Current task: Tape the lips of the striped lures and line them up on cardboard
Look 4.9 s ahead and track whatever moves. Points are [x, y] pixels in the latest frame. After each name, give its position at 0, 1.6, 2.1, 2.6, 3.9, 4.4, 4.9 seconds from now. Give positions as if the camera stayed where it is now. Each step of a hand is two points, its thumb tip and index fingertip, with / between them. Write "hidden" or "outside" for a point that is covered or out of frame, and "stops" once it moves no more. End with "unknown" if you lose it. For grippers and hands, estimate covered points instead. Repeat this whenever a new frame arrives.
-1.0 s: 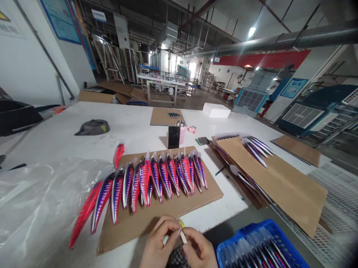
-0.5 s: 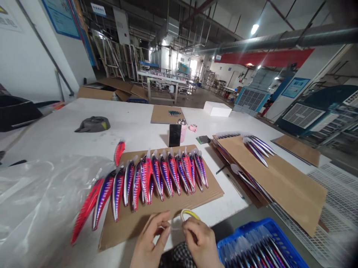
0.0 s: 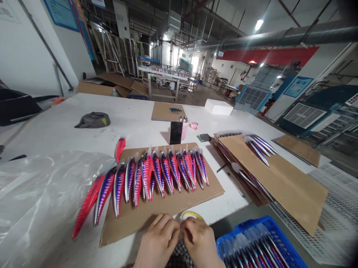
roll of masking tape: [192, 220] [218, 182] stops
purple striped fishing lure: [258, 153] [255, 150] [222, 183] [165, 238] stops
right hand: [189, 229]/[183, 234] [253, 153]/[252, 152] unknown

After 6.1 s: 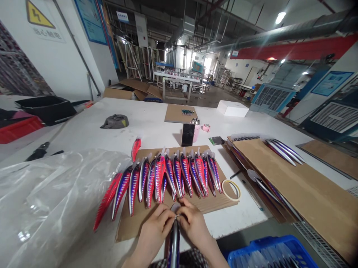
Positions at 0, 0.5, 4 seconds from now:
purple striped fishing lure: [281, 153] [281, 153] [277, 144]
purple striped fishing lure: [285, 150] [285, 150] [280, 144]
purple striped fishing lure: [289, 149] [289, 149] [284, 143]
right hand: [181, 218]/[175, 215] [181, 214]/[177, 218] [277, 150]/[284, 148]

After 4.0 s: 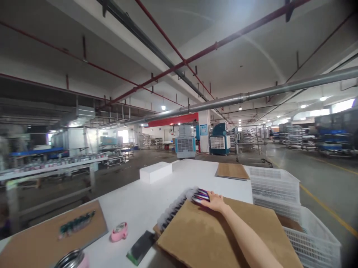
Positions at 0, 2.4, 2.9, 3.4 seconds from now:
purple striped fishing lure: [201, 198] [203, 232] stops
purple striped fishing lure: [202, 194] [208, 225] stops
purple striped fishing lure: [204, 191] [210, 218] stops
right hand: [205, 202]/[208, 194] outside outside unknown

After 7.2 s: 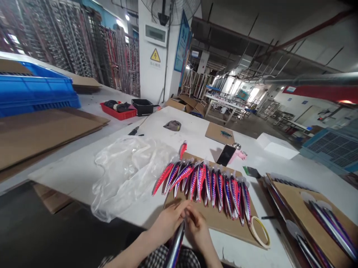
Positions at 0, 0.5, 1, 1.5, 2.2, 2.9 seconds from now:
purple striped fishing lure: [176, 244] [177, 239] [177, 240] [176, 240] [176, 238] [176, 234]
left hand: [178, 217]/[190, 202] [178, 218]/[191, 200] [180, 215]/[183, 219] [182, 215]/[183, 216] [178, 213]/[184, 212] [180, 215]/[184, 219]
right hand: [187, 216]/[185, 207] [188, 220]/[183, 216] [191, 220]/[186, 222] [189, 218]/[184, 221] [189, 219]/[184, 223] [188, 217]/[186, 209]

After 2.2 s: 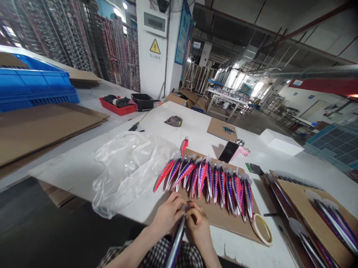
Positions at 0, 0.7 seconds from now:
right hand: [190, 217]/[185, 220] [190, 214]/[187, 207]

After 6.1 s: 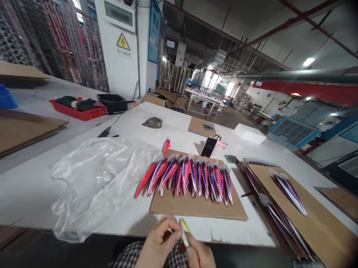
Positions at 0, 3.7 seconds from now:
roll of masking tape: [185, 232] [240, 209]
purple striped fishing lure: [287, 193] [171, 242]
left hand: [180, 232]/[179, 239] [159, 239]/[162, 213]
right hand: [188, 248]/[178, 235] [173, 213]/[171, 207]

